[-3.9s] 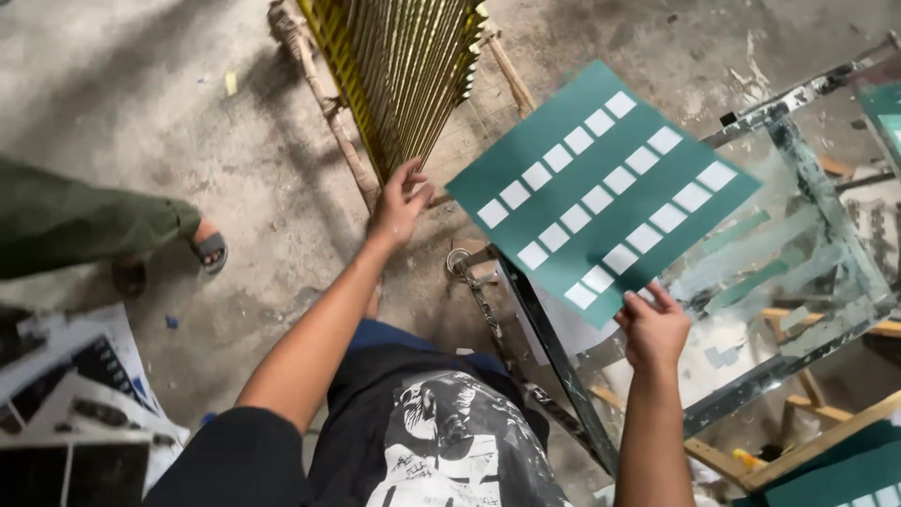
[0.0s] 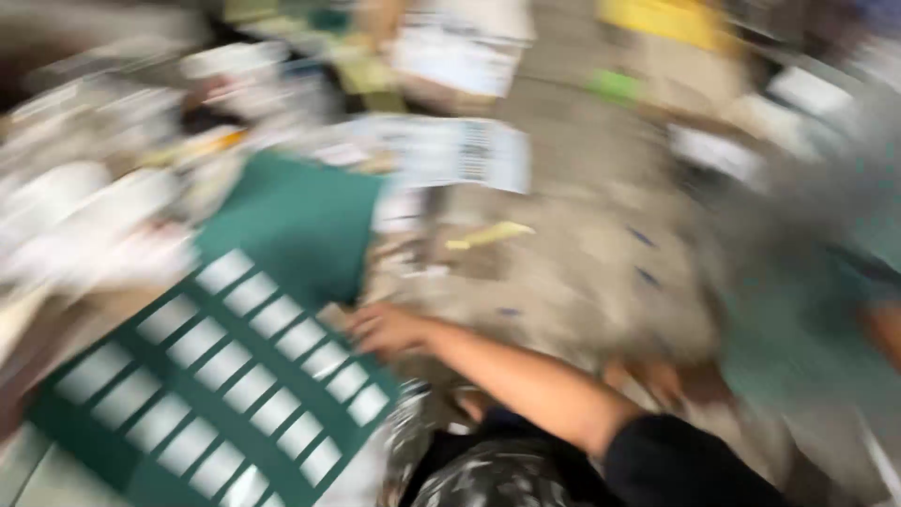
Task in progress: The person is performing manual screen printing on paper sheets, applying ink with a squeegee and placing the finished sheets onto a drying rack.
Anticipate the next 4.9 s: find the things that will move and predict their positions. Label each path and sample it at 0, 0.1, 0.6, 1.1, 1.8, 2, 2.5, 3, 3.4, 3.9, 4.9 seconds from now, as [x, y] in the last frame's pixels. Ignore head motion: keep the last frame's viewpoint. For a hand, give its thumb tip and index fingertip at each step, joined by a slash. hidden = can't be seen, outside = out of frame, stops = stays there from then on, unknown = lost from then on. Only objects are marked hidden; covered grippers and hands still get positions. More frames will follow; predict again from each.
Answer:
green paper sheet: [218, 399] [189, 451] outside outside outside outside outside outside outside outside outside
green paper sheet: hidden hidden hidden hidden hidden hidden hidden hidden hidden [220, 188] [100, 399]
left hand: outside/[224, 501] outside outside outside outside outside outside outside outside [161, 345]/[175, 335] [162, 475]/outside
right hand: [364, 348]/[352, 330] [303, 370]/[294, 357] [190, 413]/[183, 405] [166, 466]/[156, 459] [147, 488]/[134, 483] outside [137, 503]/[123, 490] [233, 395]/[193, 348] [246, 420]/[194, 366] [422, 317]/[421, 318] [472, 260]/[468, 257]

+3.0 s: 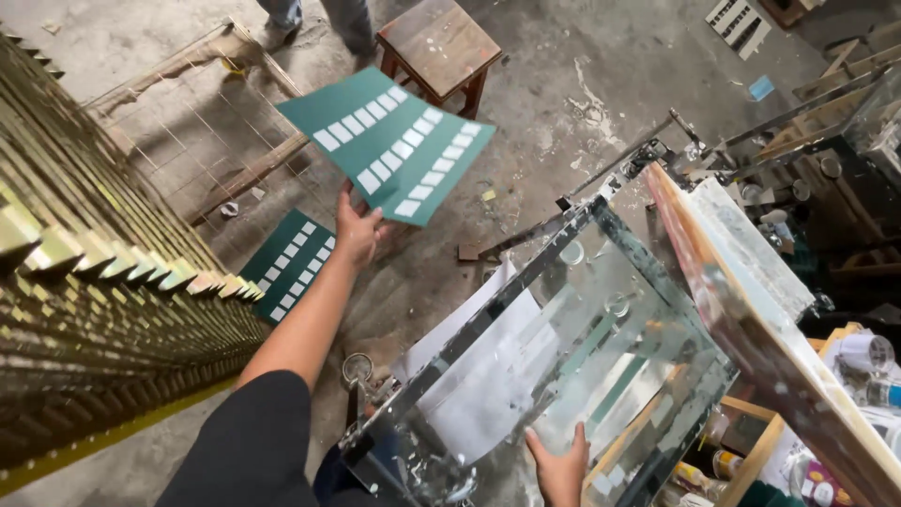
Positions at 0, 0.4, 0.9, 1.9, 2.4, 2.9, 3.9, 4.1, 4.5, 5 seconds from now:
green paper sheet: [393, 149] [392, 113] [356, 219] stops
green paper sheet: hidden hidden outside outside [644, 437] [693, 447] [819, 473] [819, 473] hidden hidden
wooden screen printing frame: [767, 317] [767, 317] [767, 317] [767, 317] [767, 317] [767, 317] [767, 317] [731, 348] [678, 395] [660, 373]
ink-covered squeegee: [753, 246] [753, 246] [753, 246] [753, 246] [753, 246] [753, 246] [753, 246] [753, 246] [748, 306] [766, 291]
left hand: [381, 208]/[357, 176] [379, 183]/[349, 157] [646, 480]/[639, 478] [534, 404]/[524, 379] [585, 370]/[577, 330] [625, 434]/[636, 404] unknown
right hand: [530, 432]/[583, 423] [500, 421]/[564, 409] outside outside outside outside outside outside [725, 313]/[751, 288] [730, 295]/[738, 283]

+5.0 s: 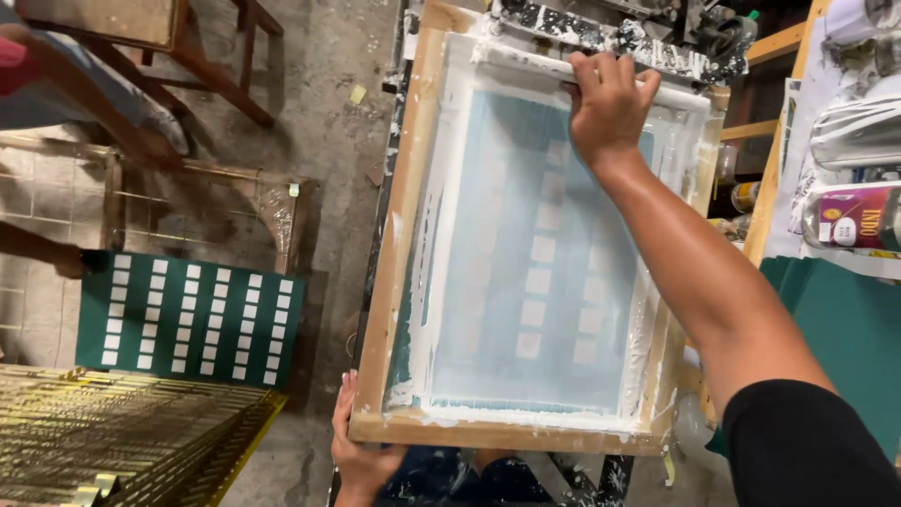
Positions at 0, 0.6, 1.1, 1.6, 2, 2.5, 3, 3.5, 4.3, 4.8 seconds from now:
wooden screen printing frame: [538, 246] [556, 239] [544, 247] [553, 263] [559, 264] [551, 235] [545, 260] [563, 261] [554, 269] [559, 233]
ink-covered squeegee: [591, 77] [560, 331] [542, 453] [552, 405] [590, 229] [592, 98] [575, 251] [533, 464] [577, 262] [605, 108]
left hand: [409, 422]/[356, 391] [410, 418]/[357, 391] [423, 405]/[357, 387] [416, 415]/[357, 401] [422, 416]/[368, 400] [416, 403]/[364, 383] [418, 408]/[357, 389] [424, 403]/[369, 384] [418, 410]/[366, 394] [417, 391]/[365, 375]
right hand: [576, 84]/[573, 64] [551, 305]/[547, 283] [525, 410]/[525, 382] [536, 354]/[544, 331] [580, 205]/[594, 172] [574, 96]/[590, 59] [580, 205]/[578, 176] [526, 399]/[527, 372] [580, 195]/[599, 160] [603, 83]/[619, 43]

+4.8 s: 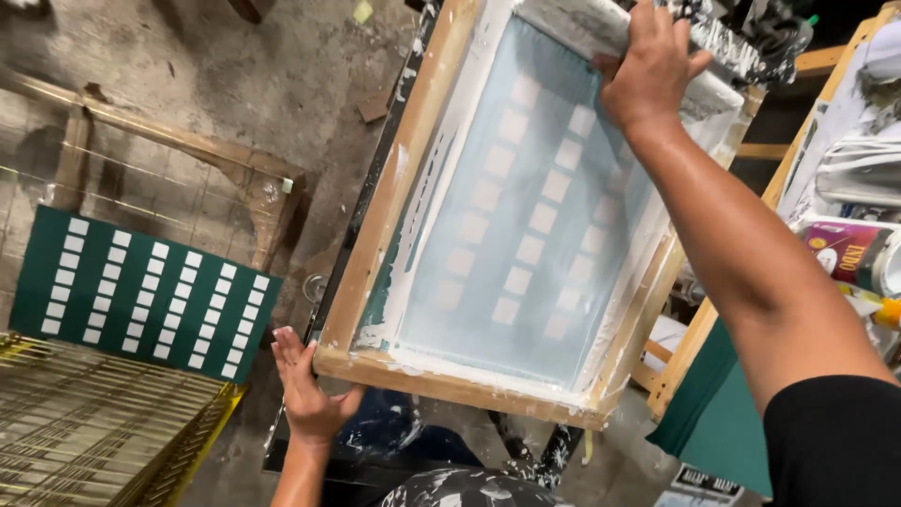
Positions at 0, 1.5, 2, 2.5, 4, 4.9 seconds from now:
green paper sheet: [725, 415] [725, 415] [562, 313] [579, 332] hidden [349, 362]
wooden screen printing frame: [542, 211] [355, 60] [355, 60] [355, 60] [355, 60] [406, 153]
ink-covered squeegee: [633, 49] [479, 92] stops
left hand: [363, 367]/[305, 341] [509, 365]/[490, 346] [470, 283]/[446, 269] [475, 303]/[460, 286] [457, 359]/[471, 295] [127, 341]/outside

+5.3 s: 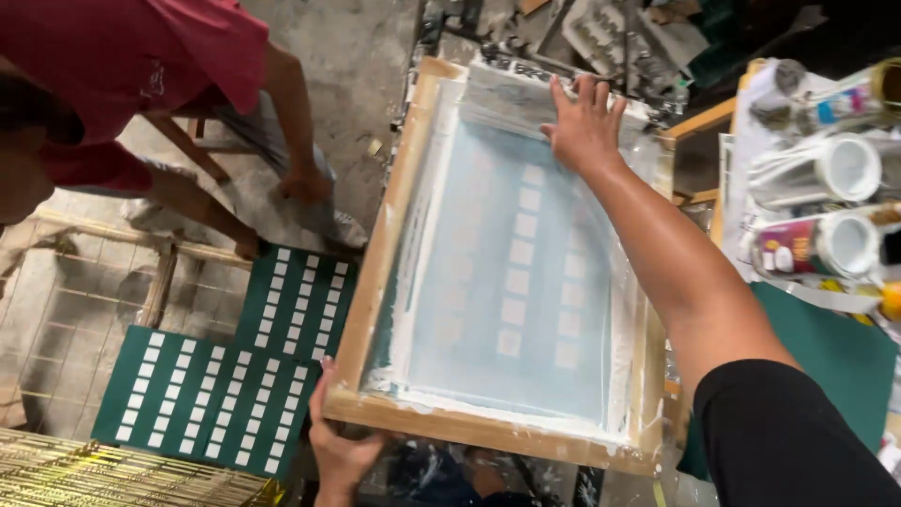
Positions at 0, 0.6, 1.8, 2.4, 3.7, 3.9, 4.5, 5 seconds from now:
green paper sheet: [831, 345] [831, 345] [831, 345] [831, 345] [831, 345] [831, 345] [592, 355] [434, 314]
wooden screen printing frame: [514, 261] [508, 261] [508, 331] [519, 286] [618, 403] stops
ink-covered squeegee: [556, 101] [580, 111] outside [521, 249] [605, 155] hidden hidden hidden
left hand: [399, 425]/[323, 371] [382, 426]/[328, 384] [396, 428]/[324, 395] [386, 413]/[337, 390] [383, 357]/[343, 298] [661, 386]/[630, 369] [512, 385]/[509, 369] [406, 305]/[383, 283]
right hand: [543, 132]/[555, 85] [583, 133]/[575, 113] [493, 435]/[496, 396] [547, 238]/[563, 209] outside outside outside outside

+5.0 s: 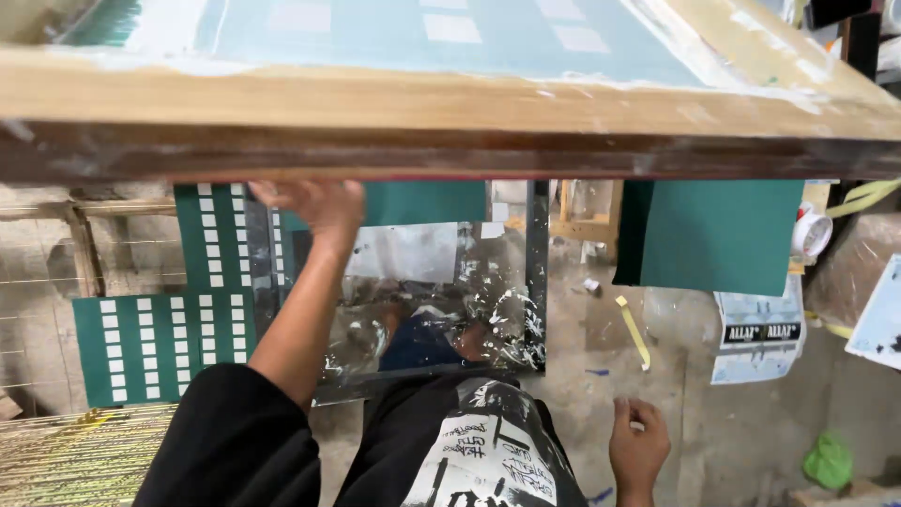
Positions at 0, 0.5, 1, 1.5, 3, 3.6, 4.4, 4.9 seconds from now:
green paper sheet: [394, 201] [387, 183] [379, 162] hidden hidden hidden hidden outside
wooden screen printing frame: [422, 63] [422, 63] [422, 63] [406, 1] [455, 87] [451, 83] [430, 25] outside
ink-covered squeegee: hidden hidden hidden hidden [456, 180] [412, 44] outside outside
left hand: [361, 176]/[330, 157] [479, 198]/[472, 150] [477, 185]/[438, 105] [265, 191]/[51, 122] [381, 254]/[305, 238] [379, 256]/[320, 241] [377, 245]/[315, 231] [209, 92]/outside
right hand: [622, 401]/[623, 404] [631, 449]/[637, 454] [663, 404]/[669, 404] [707, 45]/[708, 34] [492, 203]/[480, 184] [467, 109]/[473, 76] outside [786, 126]/[785, 126]

